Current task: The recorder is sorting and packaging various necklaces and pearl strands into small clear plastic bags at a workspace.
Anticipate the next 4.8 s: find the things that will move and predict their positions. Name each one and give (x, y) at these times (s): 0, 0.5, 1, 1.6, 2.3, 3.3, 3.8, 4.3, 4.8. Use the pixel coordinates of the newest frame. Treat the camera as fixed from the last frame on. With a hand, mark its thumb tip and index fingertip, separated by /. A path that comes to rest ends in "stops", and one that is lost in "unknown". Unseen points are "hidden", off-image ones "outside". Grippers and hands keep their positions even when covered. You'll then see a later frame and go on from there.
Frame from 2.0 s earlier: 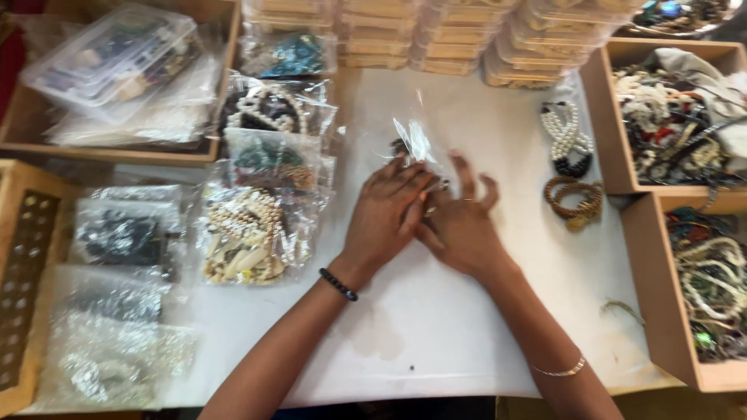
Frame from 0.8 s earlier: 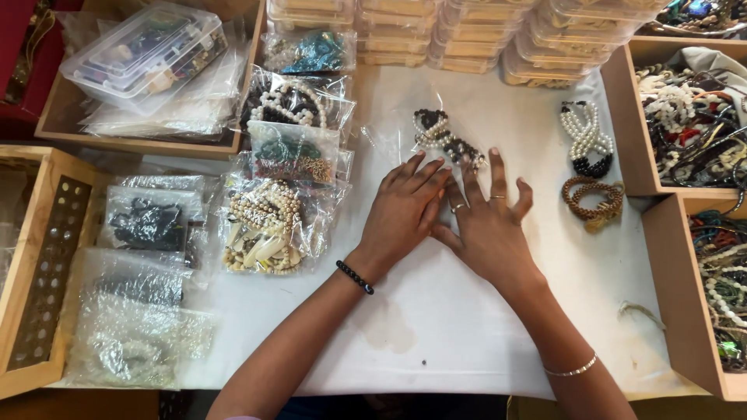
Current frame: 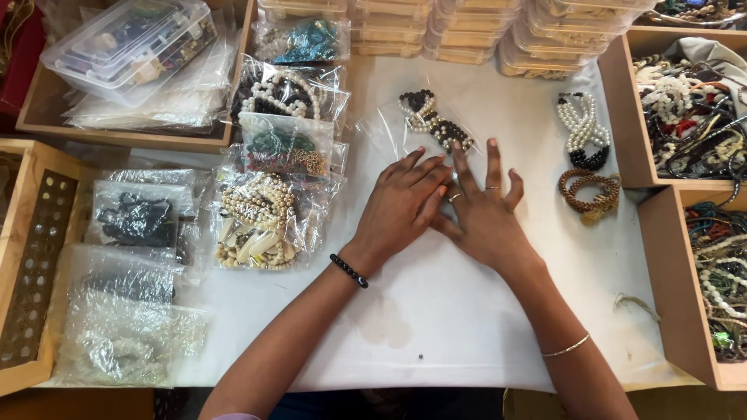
clear bag with black and white bead necklace: (432, 124) (438, 127) (435, 151) (455, 178) (458, 172) (453, 175) (448, 149) (443, 155) (448, 167)
left hand: (441, 192)/(446, 169) (438, 206)/(435, 176) (426, 194)/(433, 151) (420, 165)/(431, 150) (440, 189)/(440, 149) (422, 168)/(419, 166) (408, 165)/(416, 157) (410, 192)/(416, 185) (408, 173)/(394, 155)
right hand: (431, 217)/(444, 173) (451, 204)/(470, 155) (445, 199)/(447, 190) (467, 184)/(467, 169) (530, 170)/(513, 164) (504, 154)/(495, 153) (488, 169)/(483, 150) (489, 189)/(479, 184) (489, 161)/(490, 159)

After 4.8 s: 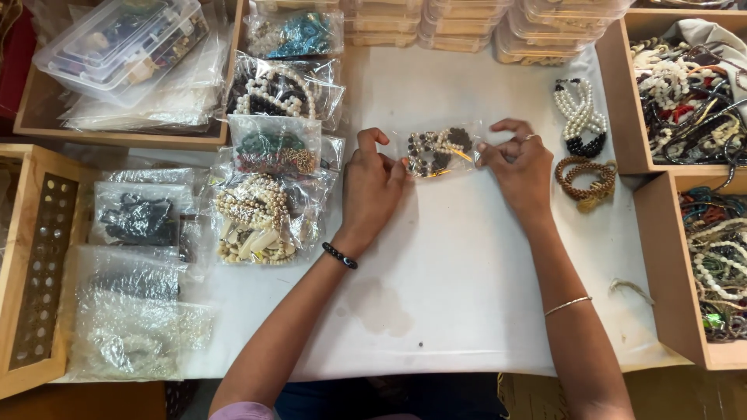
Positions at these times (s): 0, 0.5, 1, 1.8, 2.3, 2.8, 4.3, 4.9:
clear bag with black and white bead necklace: (440, 152) (437, 141) (438, 97) (289, 38) stops
multi-strand white pearl and black bead necklace: (580, 117) (580, 117) (580, 117) (580, 117) (496, 134) (474, 155) (412, 169) (439, 149)
left hand: (400, 160)/(385, 142) (419, 186)/(415, 152) (409, 159)/(397, 141) (407, 158)/(391, 117) (444, 166)/(410, 111) (427, 175)/(418, 133) (407, 162)/(404, 149) (429, 164)/(431, 122)
right hand: (482, 145)/(483, 143) (462, 183)/(467, 143) (477, 75)/(478, 65) (487, 75)/(495, 65) (504, 116)/(502, 100) (507, 115)/(471, 114) (425, 184)/(428, 170) (546, 112)/(480, 87)

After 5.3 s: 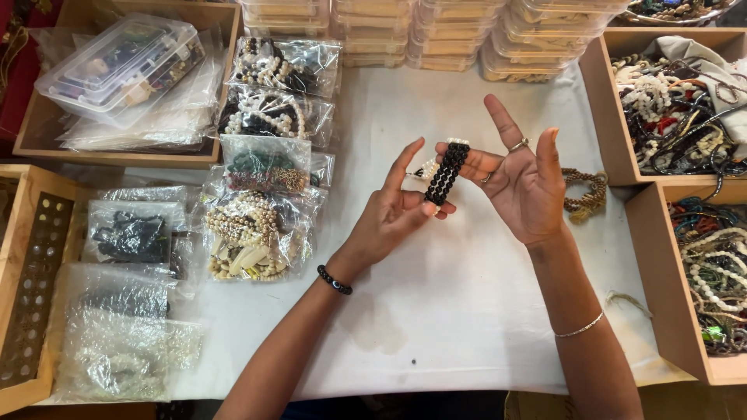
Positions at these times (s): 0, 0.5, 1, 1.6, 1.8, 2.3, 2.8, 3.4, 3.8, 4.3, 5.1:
multi-strand white pearl and black bead necklace: (441, 171) (450, 174) (442, 183) (449, 178) (475, 197) (441, 211) (423, 229) (433, 154) (434, 190) stops
clear plastic organizer box of beads: (120, 66) (120, 66) (120, 66) (120, 66) (120, 66) (120, 66) (120, 66) (120, 66) (120, 66) (114, 52) hidden
left hand: (436, 206)/(417, 141) (434, 215)/(417, 142) (440, 220)/(409, 142) (449, 224)/(400, 130) (404, 189)/(410, 133) (421, 190)/(465, 213) (437, 216)/(453, 216) (448, 181)/(438, 173) (193, 86)/(183, 55) (191, 109)/(167, 80) outside/(88, 4)
right hand: (559, 128)/(486, 97) (474, 162)/(486, 115) (496, 153)/(470, 115) (563, 148)/(501, 178) (609, 157)/(504, 112) (540, 141)/(477, 112) (521, 163)/(502, 138) (453, 146)/(415, 151) (437, 156)/(425, 165) (434, 159)/(419, 168) (432, 161)/(416, 167)

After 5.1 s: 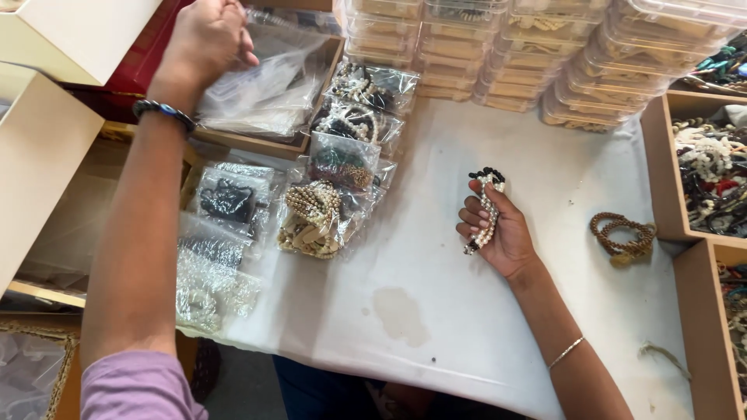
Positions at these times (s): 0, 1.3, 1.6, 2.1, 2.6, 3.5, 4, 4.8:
multi-strand white pearl and black bead necklace: (486, 210) (531, 196) stops
left hand: (233, 9)/(251, 32) (467, 225)/(466, 213) (460, 218)/(464, 210) (458, 218)/(467, 205) (467, 216)/(469, 207) (465, 215)/(467, 202) stops
right hand: (489, 185)/(474, 188) (546, 171)/(534, 172) (543, 170)/(533, 172) (543, 169)/(530, 171) (538, 170)/(529, 169) (534, 170)/(522, 171) stops

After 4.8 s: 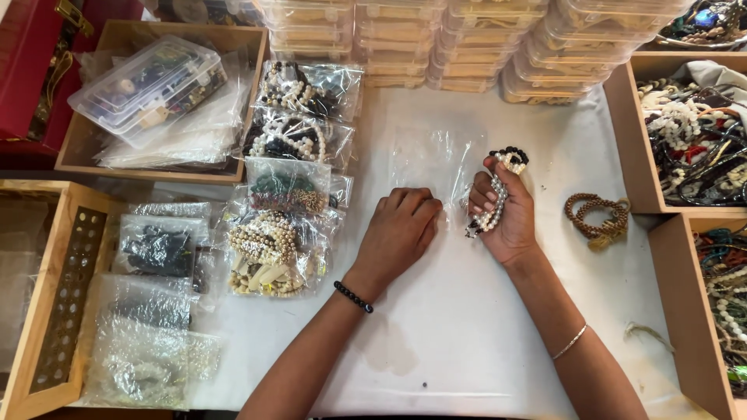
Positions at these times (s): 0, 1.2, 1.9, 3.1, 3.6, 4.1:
multi-strand white pearl and black bead necklace: (497, 191) (496, 192) (494, 191) (494, 191) (511, 181) (448, 202)
left hand: (435, 223)/(438, 205) (434, 224)/(438, 206) (434, 225)/(439, 208) (432, 224)/(438, 206) (431, 222)/(434, 212) (435, 216)/(435, 188)
right hand: (500, 165)/(488, 166) (498, 166)/(486, 166) (496, 164)/(485, 166) (496, 166)/(486, 166) (504, 181)/(490, 187) (436, 215)/(444, 231)

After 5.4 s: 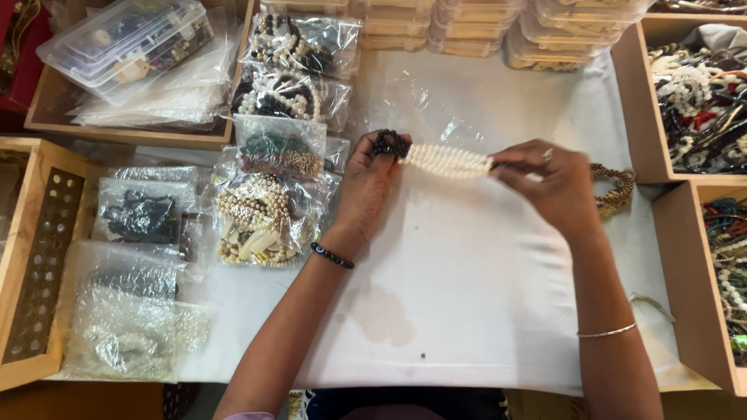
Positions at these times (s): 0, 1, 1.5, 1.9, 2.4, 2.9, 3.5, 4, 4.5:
multi-strand white pearl and black bead necklace: (434, 157) (439, 177) (446, 171) (449, 169) (449, 172) (438, 180) (450, 190) (475, 177) (533, 175)
small empty clear plastic bag: (414, 114) (414, 114) (414, 114) (414, 114) (414, 114) (414, 114) (414, 114) (414, 114) (445, 142)
left hand: (395, 144)/(396, 137) (431, 190)/(437, 144) (431, 190)/(441, 147) (433, 190)/(444, 160) (433, 191)/(445, 161) (431, 198)/(430, 147) (434, 209)/(430, 178) (428, 196)/(425, 181) (419, 195)/(425, 176)
right hand: (496, 172)/(496, 156) (460, 178)/(456, 165) (459, 190)/(454, 182) (457, 193)/(450, 184) (455, 194)/(450, 185) (440, 203)/(438, 165) (446, 199)/(437, 170) (462, 183)/(458, 162) (550, 136)/(537, 129)

